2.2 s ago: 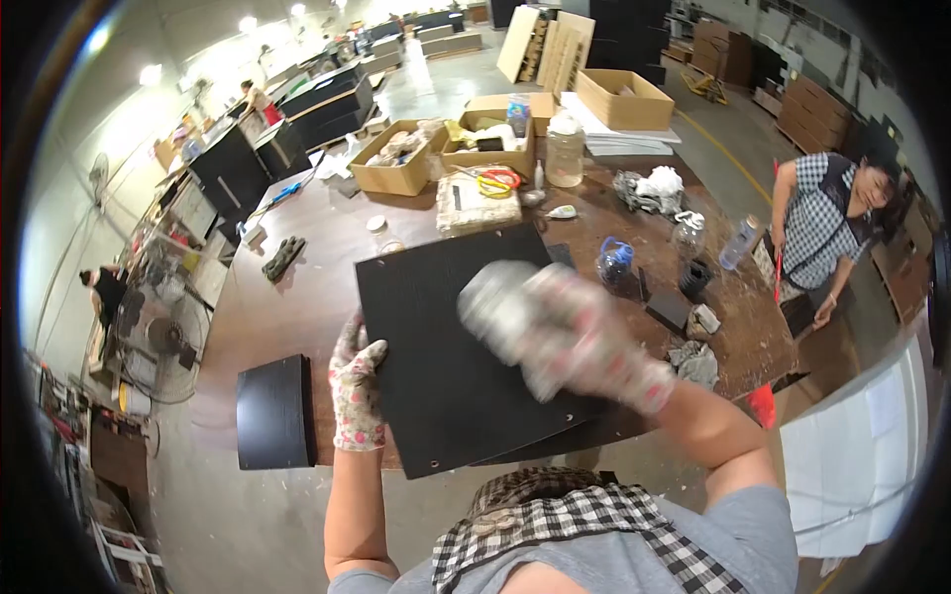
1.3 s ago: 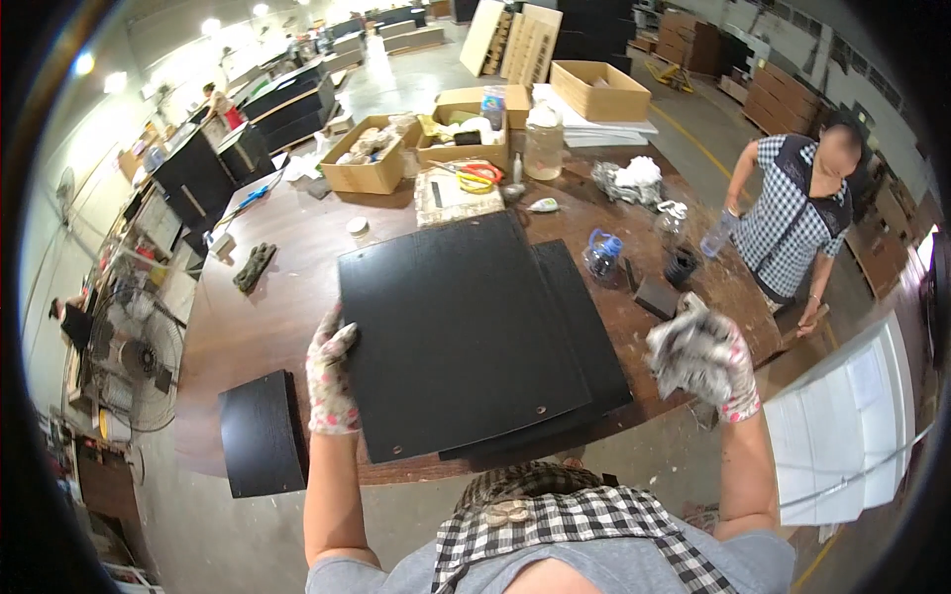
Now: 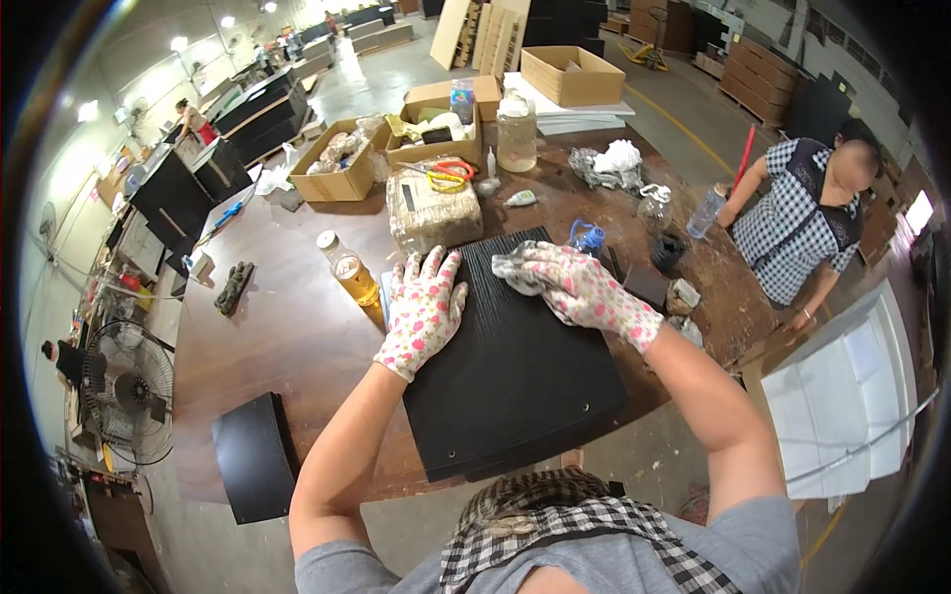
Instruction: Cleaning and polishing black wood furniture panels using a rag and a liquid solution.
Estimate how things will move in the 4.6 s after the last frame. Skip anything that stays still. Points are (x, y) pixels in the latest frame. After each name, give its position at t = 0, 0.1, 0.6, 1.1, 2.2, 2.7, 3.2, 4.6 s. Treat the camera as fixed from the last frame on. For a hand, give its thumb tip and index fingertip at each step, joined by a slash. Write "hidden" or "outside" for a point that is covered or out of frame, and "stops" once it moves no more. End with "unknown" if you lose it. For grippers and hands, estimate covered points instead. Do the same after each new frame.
black wood panel: (505, 356) (505, 356) (531, 360) (481, 361) (495, 364) (491, 359) (483, 361) (513, 356)
stained grey-white rag: (520, 269) (510, 234) (502, 224) (441, 241) (468, 243) (464, 237) (462, 234) (491, 224)
small pale sanding block: (685, 293) (685, 293) (685, 293) (677, 302) (538, 224) (573, 306) (622, 404) (646, 412)
left hand: (461, 289)/(453, 254) (458, 289)/(451, 255) (521, 256)/(485, 223) (443, 250)/(436, 229) (455, 261)/(457, 229) (452, 254)/(456, 224) (451, 251)/(453, 222) (478, 237)/(477, 225)
right hand: (555, 292)/(515, 272) (538, 252)/(505, 233) (536, 260)/(533, 199) (679, 316)/(682, 294) (548, 242)/(535, 220) (594, 331)/(580, 299) (636, 413)/(625, 393) (639, 422)/(648, 399)

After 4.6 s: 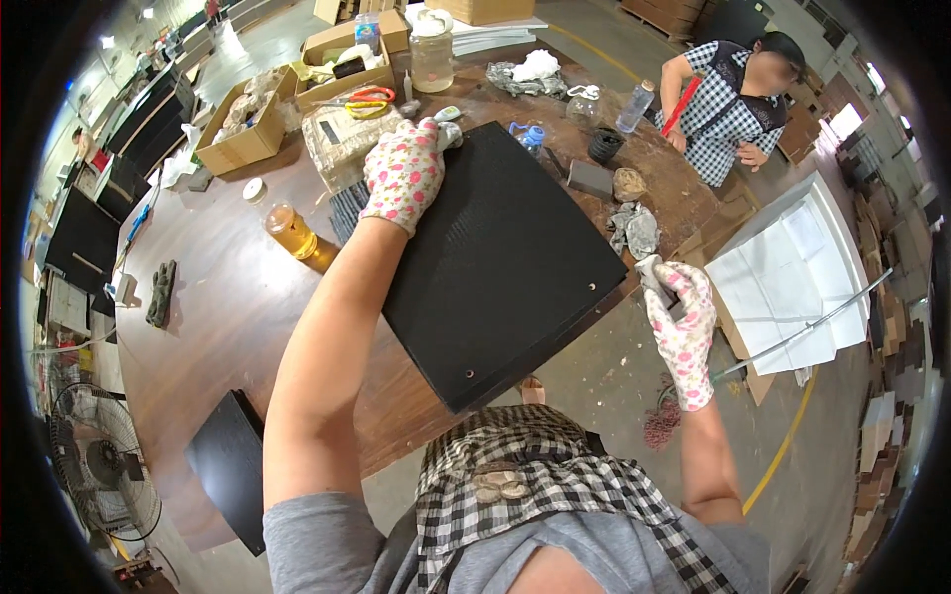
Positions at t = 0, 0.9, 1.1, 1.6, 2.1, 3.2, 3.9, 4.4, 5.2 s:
black wood panel: (490, 264) (482, 266) (485, 269) (479, 239) (483, 242) (481, 258) (491, 267) (494, 266) (513, 262)
stained grey-white rag: (444, 131) (440, 147) (452, 148) (565, 298) (439, 342) (436, 149) (463, 163) (464, 157) (488, 139)
small pale sanding block: (655, 279) (636, 271) (640, 258) (539, 118) (585, 152) (617, 210) (548, 117) (599, 227) (471, 391)
left hand: (434, 145)/(428, 136) (426, 155)/(424, 139) (440, 158)/(432, 144) (579, 359)/(592, 287) (431, 382)/(441, 326) (420, 160)/(442, 125) (449, 175)/(463, 144) (451, 164)/(460, 139) (472, 154)/(471, 137)
right hand: (649, 292)/(654, 267) (638, 285)/(628, 248) (654, 272)/(633, 239) (532, 145)/(521, 109) (575, 172)/(564, 135) (623, 223)/(610, 190) (535, 145)/(524, 127) (608, 265)/(603, 233) (502, 415)/(483, 394)

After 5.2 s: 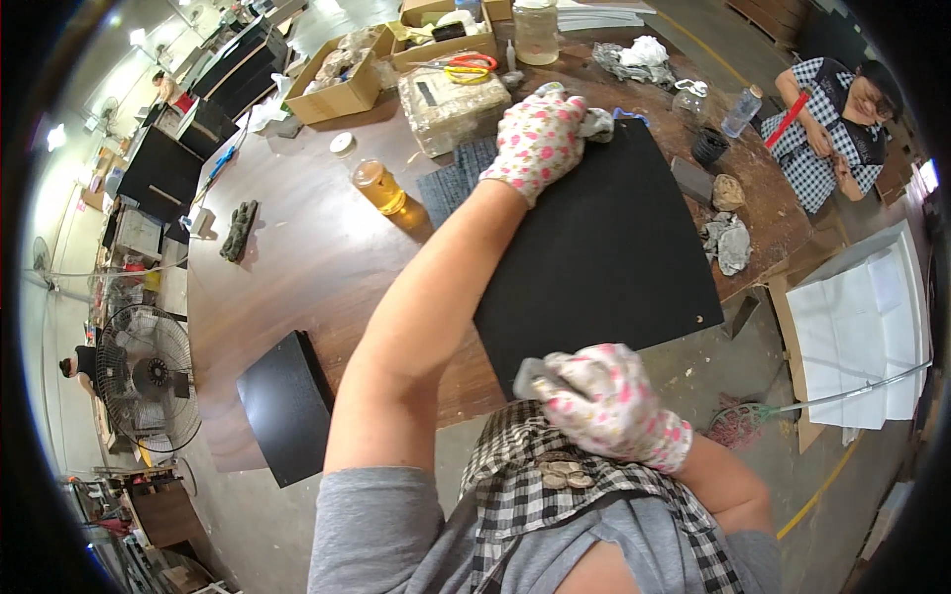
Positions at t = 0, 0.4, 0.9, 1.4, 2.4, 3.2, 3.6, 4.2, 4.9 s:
black wood panel: (602, 252) (609, 256) (592, 260) (584, 260) (554, 251) (400, 302) (303, 399) stops
stained grey-white rag: (591, 122) (599, 123) (590, 122) (580, 130) (621, 294) (342, 456) (356, 485) (336, 483) (535, 161)
small pale sanding block: (533, 380) (563, 374) (719, 339) (739, 296) (740, 194) stops
left hand: (574, 134)/(574, 117) (578, 135)/(577, 117) (569, 134)/(574, 115) (556, 143)/(572, 110) (633, 345)/(644, 292) (321, 473)/(325, 429) (319, 474)/(315, 457) (294, 470)/(310, 470) (523, 173)/(524, 135)
right hand: (558, 409)/(545, 384) (567, 402)/(559, 378) (708, 351)/(726, 321) (732, 310)/(746, 293) (661, 216)/(640, 200) (423, 211)/(412, 176) (295, 377)/(288, 352) (593, 172)/(563, 155) (719, 188)/(714, 173)

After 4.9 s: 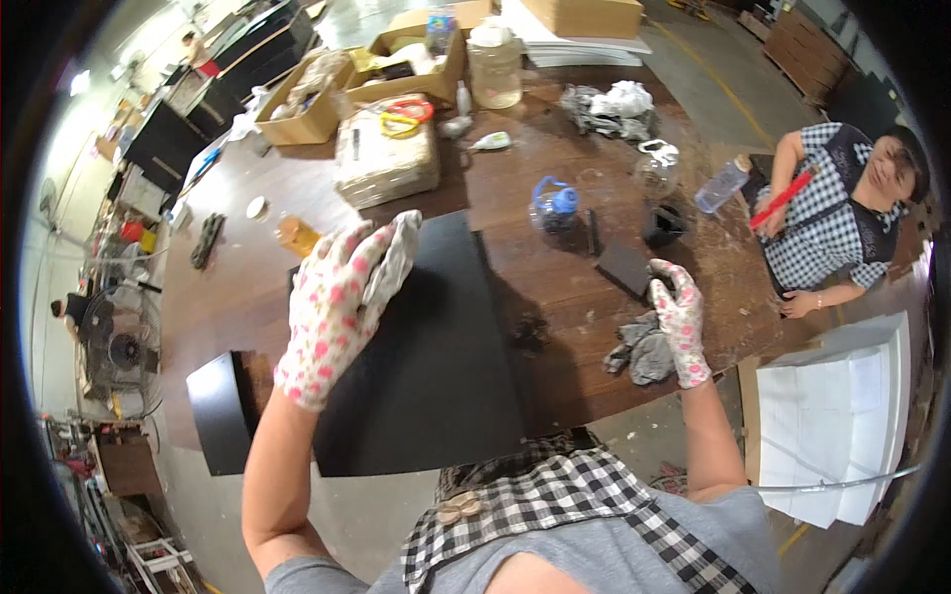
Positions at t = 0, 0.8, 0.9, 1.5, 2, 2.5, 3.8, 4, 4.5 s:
stained grey-white rag: (392, 260) (430, 241) (432, 251) (441, 337) (442, 337) (446, 324) (418, 321) stops
clear bottle top with blue cap and handle: (556, 205) (556, 205) (556, 205) (589, 167) stops
cup of black paste: (556, 224) (556, 224) (556, 224) (556, 224) (556, 224) (556, 224) (483, 382) (467, 444) (446, 504)
thin dark scraper blade: (591, 232) (591, 232) (591, 232) (591, 232) (590, 221) hidden (580, 435) (526, 484) (361, 556)
left hand: (373, 275)/(377, 236) (438, 253)/(441, 241) (437, 261)/(435, 252) (433, 293)/(440, 269) (435, 291)/(443, 269) (446, 285)/(449, 264) (419, 446)/(449, 339) (354, 503)/(407, 418) (368, 549)/(371, 484)
right hand: (656, 282)/(655, 263) (608, 272)/(606, 256) (598, 248)/(598, 230) (597, 168)/(600, 149) (587, 233)/(596, 229) (598, 214)/(603, 209) (552, 442)/(539, 413) (541, 472)/(505, 451) (403, 561)/(371, 550)

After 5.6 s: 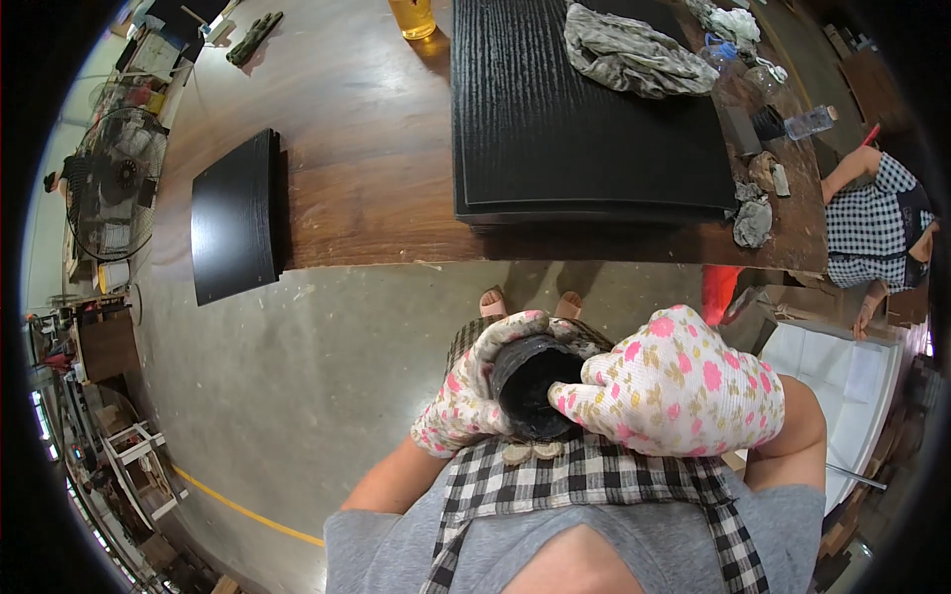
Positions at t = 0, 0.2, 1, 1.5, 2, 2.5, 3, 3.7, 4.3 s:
cup of black paste: (539, 388) (546, 387) (564, 370) (572, 342) (587, 339) (578, 331) (556, 281) (566, 284) (569, 275)
thin dark scraper blade: hidden hidden (627, 385) (717, 288) (730, 221) (721, 224) (727, 219) (727, 228) (740, 217)
left hand: (522, 433)/(532, 312) (535, 432)/(551, 313) (575, 414)/(582, 288) (622, 352)/(610, 266) (658, 337)/(637, 256) (660, 310)/(643, 210) (677, 274)/(622, 173) (672, 255)/(633, 162) (675, 266)/(626, 164)
right hand: (606, 433)/(561, 401) (603, 429)/(589, 409) (655, 388)/(636, 366) (738, 294)/(724, 271) (742, 260)/(749, 224) (733, 262)/(731, 223) (740, 253)/(733, 218) (742, 258)/(734, 224) (752, 246)/(743, 215)

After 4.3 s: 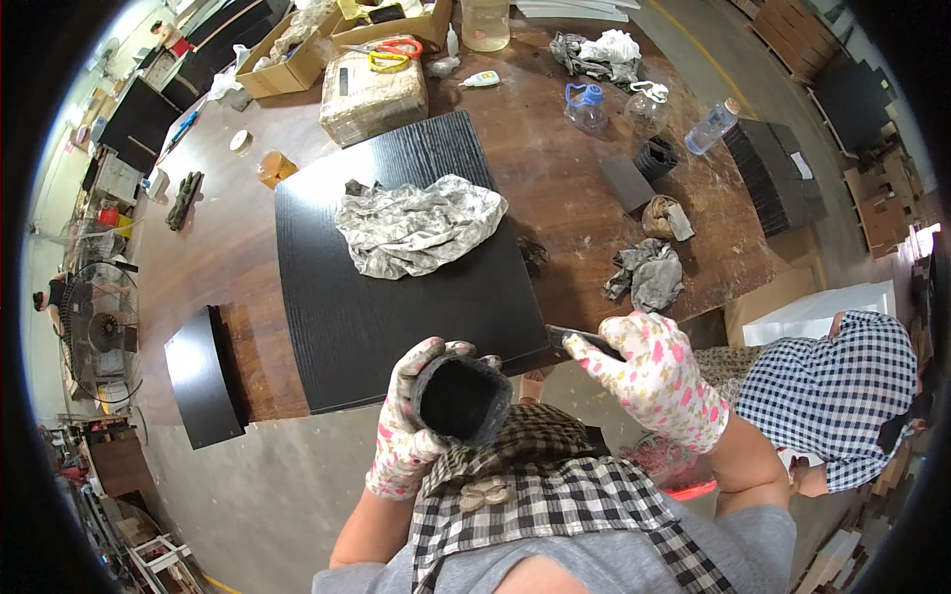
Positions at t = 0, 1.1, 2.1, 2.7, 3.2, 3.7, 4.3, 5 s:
black wood panel: (406, 264) (406, 264) (412, 267) (435, 274) (411, 265) (413, 262) (403, 291) (403, 284)
cup of black paste: (462, 398) (263, 378) (262, 259) (256, 402) (291, 446) (391, 491) (298, 325) (285, 321)
thin dark scraper blade: (572, 339) (386, 330) (502, 404) (604, 283) (549, 175) (481, 151) (457, 468) (451, 459)
left hand: (448, 446)/(429, 336) (253, 381)/(263, 330) (234, 288)/(290, 221) (229, 422)/(287, 372) (253, 452)/(336, 412) (351, 511)/(427, 445) (253, 335)/(280, 299) (243, 335)/(280, 293)
right hand: (597, 360)/(570, 340) (409, 355)/(377, 323) (496, 437)/(508, 413) (601, 321)/(619, 299) (554, 194)/(558, 180) (493, 164)/(491, 149) (473, 490)/(459, 471) (469, 482)/(455, 462)

